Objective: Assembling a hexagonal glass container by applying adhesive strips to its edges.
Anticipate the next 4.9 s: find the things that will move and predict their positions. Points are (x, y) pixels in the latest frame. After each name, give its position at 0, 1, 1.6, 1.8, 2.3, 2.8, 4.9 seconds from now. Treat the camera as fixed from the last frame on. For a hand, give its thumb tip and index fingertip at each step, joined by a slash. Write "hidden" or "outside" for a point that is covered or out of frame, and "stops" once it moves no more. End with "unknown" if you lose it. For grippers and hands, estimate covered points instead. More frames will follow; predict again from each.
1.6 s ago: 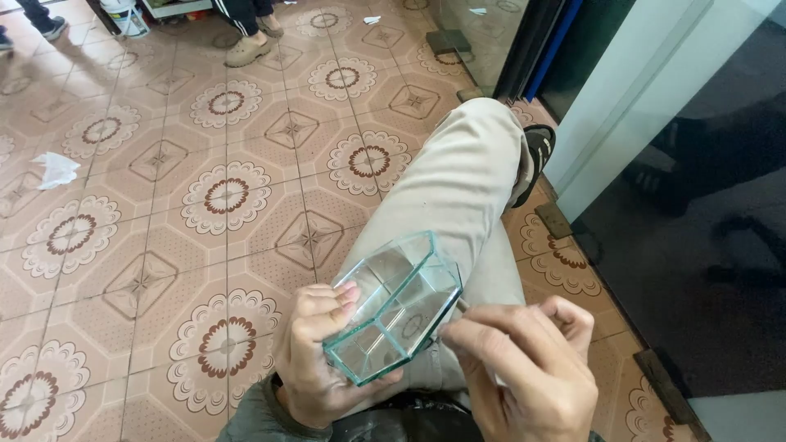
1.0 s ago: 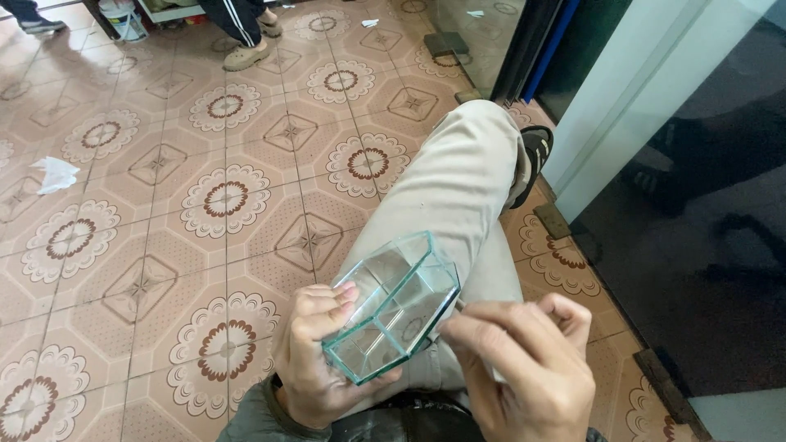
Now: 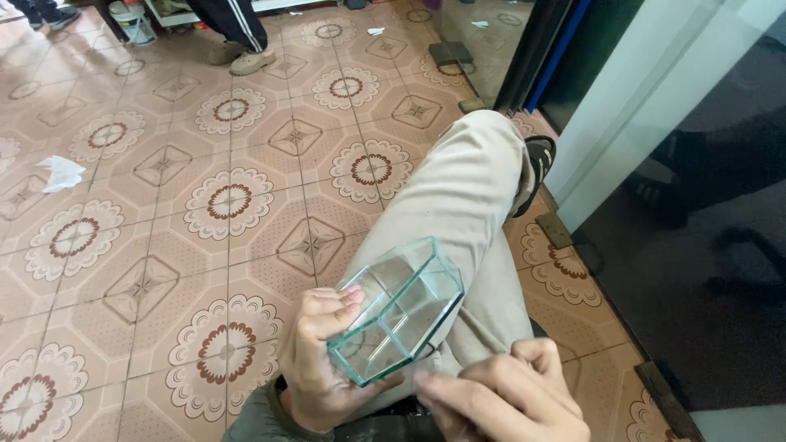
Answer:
faceted clear glass container: (395, 311) (422, 302) (421, 331) (415, 327) (448, 301) (431, 349) (414, 237)
left hand: (406, 379)/(355, 310) (418, 355)/(389, 284) (419, 381)/(390, 299) (422, 383)/(389, 295) (307, 350)/(368, 230) (288, 300)/(283, 291) (399, 297)/(423, 237)
right hand: (423, 366)/(419, 378) (470, 333)/(474, 278) (508, 333)/(482, 264) (471, 325)/(469, 277) (490, 300)/(489, 265) (489, 332)/(484, 300) (460, 248)/(484, 261)

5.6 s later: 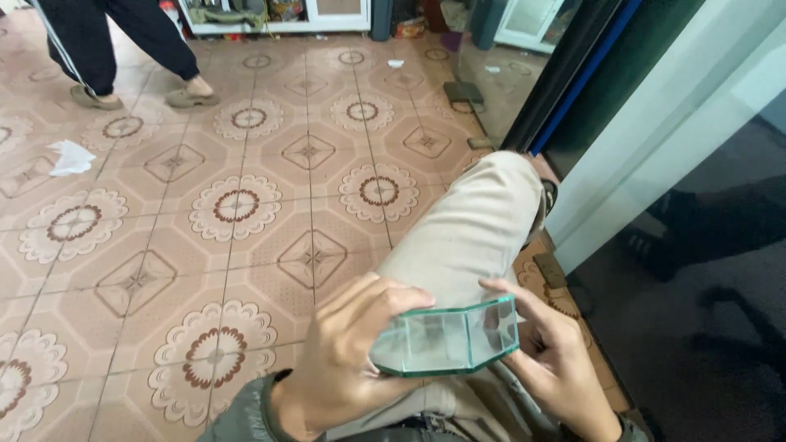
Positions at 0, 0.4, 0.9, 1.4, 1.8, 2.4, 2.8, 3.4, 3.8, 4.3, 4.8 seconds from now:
faceted clear glass container: (447, 338) (430, 340) (418, 352) (362, 402) (355, 426) (363, 419) (364, 416) (401, 401) (374, 409) (388, 388) (378, 386)
small metal razor blade: hidden hidden hidden (473, 385) (441, 423) (410, 418) (407, 409) (477, 401) (432, 380) (423, 375) (380, 407)
left hand: (445, 377)/(431, 305) (431, 390)/(413, 315) (411, 396)/(394, 335) (307, 423)/(368, 362) outside/(373, 400) outside/(372, 379) outside/(372, 370) outside/(373, 394) outside/(369, 342) outside/(385, 337) outside/(367, 335)
right hand: (492, 329)/(483, 283) (490, 406)/(499, 304) (457, 437)/(439, 373) (476, 383)/(453, 382) (443, 411)/(439, 417) (416, 411)/(414, 413) (415, 405)/(412, 408) (493, 396)/(477, 395) (446, 377)/(426, 375) (424, 386)/(427, 377) (393, 402)/(392, 407)

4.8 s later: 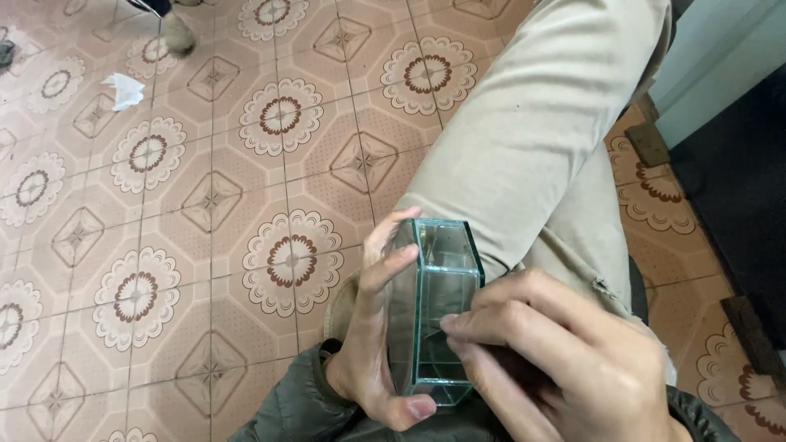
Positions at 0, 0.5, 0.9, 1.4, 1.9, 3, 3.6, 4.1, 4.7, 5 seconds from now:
faceted clear glass container: (435, 312) (434, 306) (413, 275) (414, 261) (422, 248) (432, 367) (428, 361) stops
small metal razor blade: (440, 334) (441, 316) (451, 289) (447, 311) (466, 270) hidden hidden hidden (417, 348) (416, 352)
left hand: (431, 403)/(416, 251) (438, 398)/(407, 248) (452, 367)/(358, 228) (468, 354)/(370, 223) (423, 327)/(408, 185) (394, 407)/(487, 340) (390, 392)/(485, 333) (388, 388)/(478, 335) (390, 380)/(463, 336) (396, 379)/(460, 337)
right hand: (455, 330)/(455, 334) (449, 320)/(445, 305) (455, 292)/(457, 270) (462, 311)/(452, 300) (491, 255)/(474, 261) (471, 360)/(452, 342) (467, 344)/(448, 327) (450, 339)/(437, 326) (435, 336)/(419, 326) (431, 341)/(418, 330)

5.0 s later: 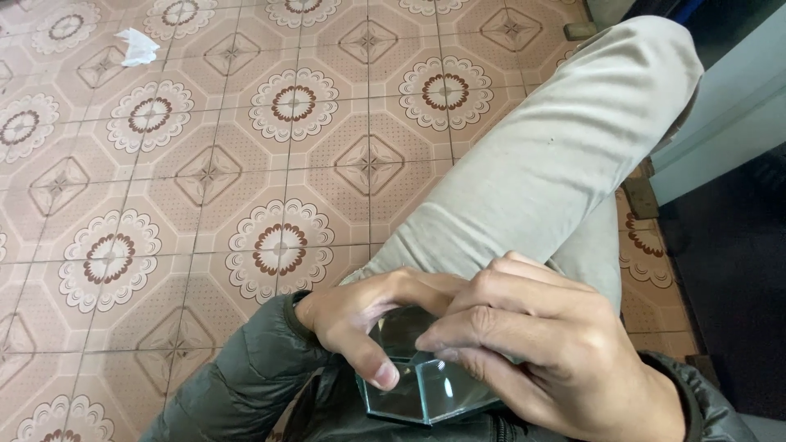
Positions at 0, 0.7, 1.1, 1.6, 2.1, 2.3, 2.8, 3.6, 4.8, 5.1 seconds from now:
faceted clear glass container: (426, 363) (428, 352) (425, 347) (430, 351) (429, 352) (425, 352) (426, 351) (433, 341) (431, 345) (434, 348)
small metal razor blade: (422, 357) (430, 342) (426, 333) (433, 340) (434, 338) (422, 341) (422, 341) (449, 325) (437, 335) (441, 335)
left hand: (396, 381)/(462, 350) (396, 364)/(450, 341) (390, 359)/(437, 336) (393, 363)/(439, 339) (392, 366)/(449, 342) (390, 364)/(439, 339) (391, 362)/(430, 337) (393, 346)/(476, 323) (394, 356)/(456, 332) (395, 358)/(455, 334)
right hand: (440, 349)/(427, 336) (444, 331)/(431, 329) (441, 325)/(430, 325) (446, 329)/(433, 330) (445, 329)/(433, 330) (435, 331)/(426, 337) (437, 332)/(428, 337) (463, 320)/(451, 313) (454, 324)/(442, 323) (455, 327)/(444, 325)

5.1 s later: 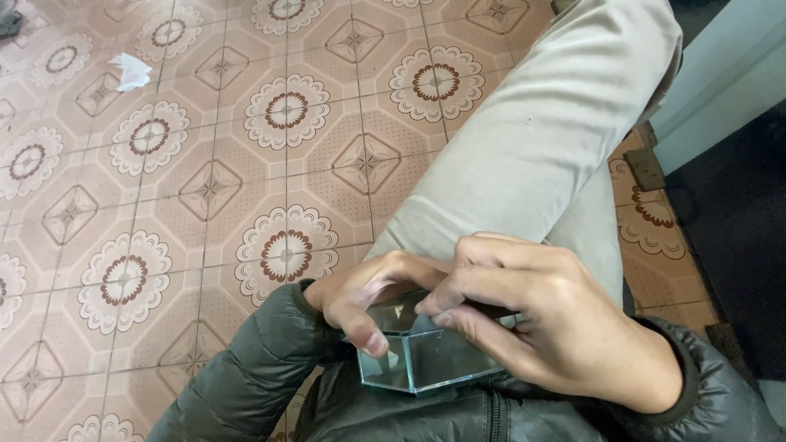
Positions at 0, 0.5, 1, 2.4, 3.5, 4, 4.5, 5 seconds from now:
faceted clear glass container: (425, 338) (431, 338) (423, 340) (426, 343) (432, 338) (427, 346) (429, 348) (434, 351)
small metal razor blade: (424, 324) (439, 323) (416, 327) (432, 329) (445, 325) (428, 333) (435, 337) (447, 341)
left hand: (385, 351)/(446, 323) (391, 353)/(451, 327) (385, 350)/(431, 322) (391, 355)/(459, 329) (394, 349)/(471, 329) (392, 357)/(453, 333) (394, 363)/(459, 335) (397, 370)/(469, 342)
right hand: (437, 315)/(427, 314) (451, 318)/(440, 313) (430, 319)/(420, 314) (447, 322)/(438, 315) (467, 316)/(453, 313) (445, 325)/(437, 321) (452, 328)/(441, 322) (464, 330)/(453, 327)

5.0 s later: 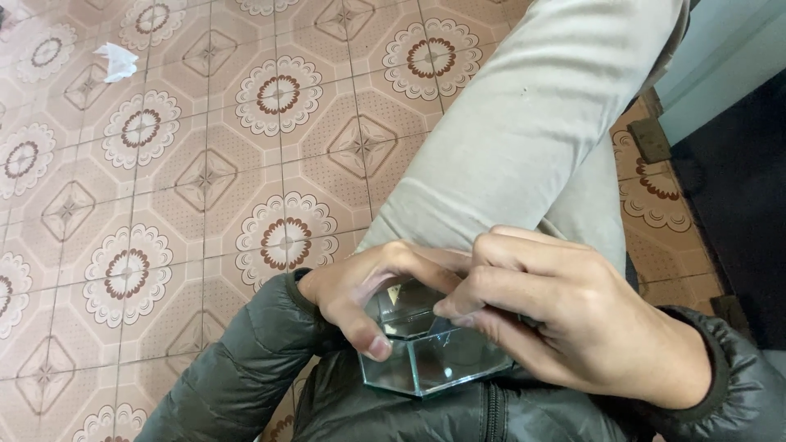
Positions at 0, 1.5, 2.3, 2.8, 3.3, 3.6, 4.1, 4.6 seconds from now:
faceted clear glass container: (430, 336) (434, 342) (449, 358) (420, 268) (393, 282) (389, 299) (392, 306) (398, 289)
small metal razor blade: (442, 325) (453, 332) (536, 298) (501, 292) (454, 311) (449, 318) (449, 326) (494, 352)
left hand: (391, 358)/(466, 325) (391, 367)/(476, 323) (399, 420)/(495, 301) (468, 367)/(386, 220) (426, 336)/(363, 217) (430, 345)/(342, 250) (412, 333)/(338, 265) (384, 318)/(327, 248)
right hand: (460, 314)/(448, 311) (472, 320)/(458, 317) (558, 295)/(531, 282) (520, 288)/(513, 298) (474, 308)/(462, 302) (466, 326)/(458, 312) (463, 332)/(456, 319) (497, 342)/(490, 344)

